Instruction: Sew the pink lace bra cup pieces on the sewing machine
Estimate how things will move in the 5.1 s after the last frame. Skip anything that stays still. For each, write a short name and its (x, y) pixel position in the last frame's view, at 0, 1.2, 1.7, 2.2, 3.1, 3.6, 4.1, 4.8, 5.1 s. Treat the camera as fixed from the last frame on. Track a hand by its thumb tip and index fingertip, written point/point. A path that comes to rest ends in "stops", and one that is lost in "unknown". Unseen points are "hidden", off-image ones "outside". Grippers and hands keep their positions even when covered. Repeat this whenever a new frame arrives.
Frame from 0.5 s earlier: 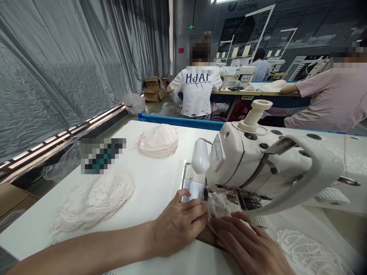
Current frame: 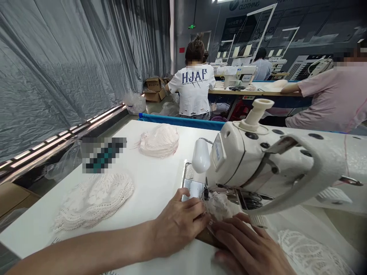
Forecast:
pink lace bra cup with mesh lining: (219, 208) (219, 204) (215, 214) hidden hidden hidden hidden outside outside
pink lace bra cup piece: (310, 254) (310, 254) (310, 254) (310, 254) (310, 254) (272, 225) outside hidden hidden
left hand: (202, 218)/(212, 216) (196, 204)/(205, 203) (187, 228)/(203, 206) unknown
right hand: (220, 248)/(212, 230) (214, 242)/(212, 214) (229, 242)/(219, 241) unknown

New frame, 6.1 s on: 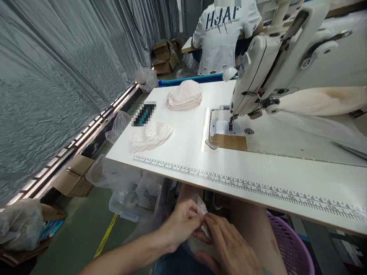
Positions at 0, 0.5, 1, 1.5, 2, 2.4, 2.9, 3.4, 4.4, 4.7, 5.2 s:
pink lace bra cup with mesh lining: (201, 225) (212, 231) (219, 238) (223, 241) (220, 253) (223, 255) (224, 251) (222, 248) (220, 250) (213, 252) (218, 255)
left hand: (211, 216)/(200, 215) (208, 236)/(208, 208) (205, 226)/(209, 225) (218, 240)/(214, 242) (211, 259)/(217, 253) (211, 251)/(219, 252) (210, 254)/(217, 251) (209, 259)/(217, 249) (217, 257)/(215, 250) (208, 257)/(209, 252) (217, 259)/(214, 254)
right hand: (203, 240)/(202, 217) (219, 222)/(215, 223) (223, 226)/(221, 237) (229, 233)/(228, 240) (229, 248)/(236, 252) (238, 242)/(247, 254) (234, 240)/(242, 252) (228, 235)/(235, 246) (218, 240)/(226, 249) (221, 251)/(223, 250) (221, 261)/(220, 255)

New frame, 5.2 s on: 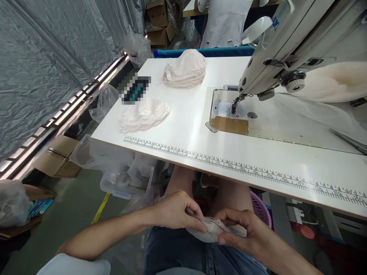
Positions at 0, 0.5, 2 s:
pink lace bra cup with mesh lining: (211, 229) (209, 227) (213, 221)
left hand: (210, 234)/(206, 228) (206, 233)/(205, 229) (220, 246)/(217, 225)
right hand: (214, 234)/(212, 229) (215, 230)/(218, 236) (212, 224)/(221, 233)

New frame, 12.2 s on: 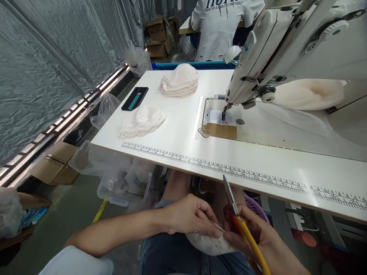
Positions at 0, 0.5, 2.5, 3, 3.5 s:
pink lace bra cup with mesh lining: (212, 242) (213, 242) (216, 236) (214, 231) (205, 226)
scissors with red and yellow handles: (238, 218) (240, 219) hidden hidden (318, 163)
left hand: (228, 240)/(218, 229) (225, 240)/(220, 231) (229, 233)/(221, 229) (223, 228)/(219, 222) (216, 216)/(213, 219)

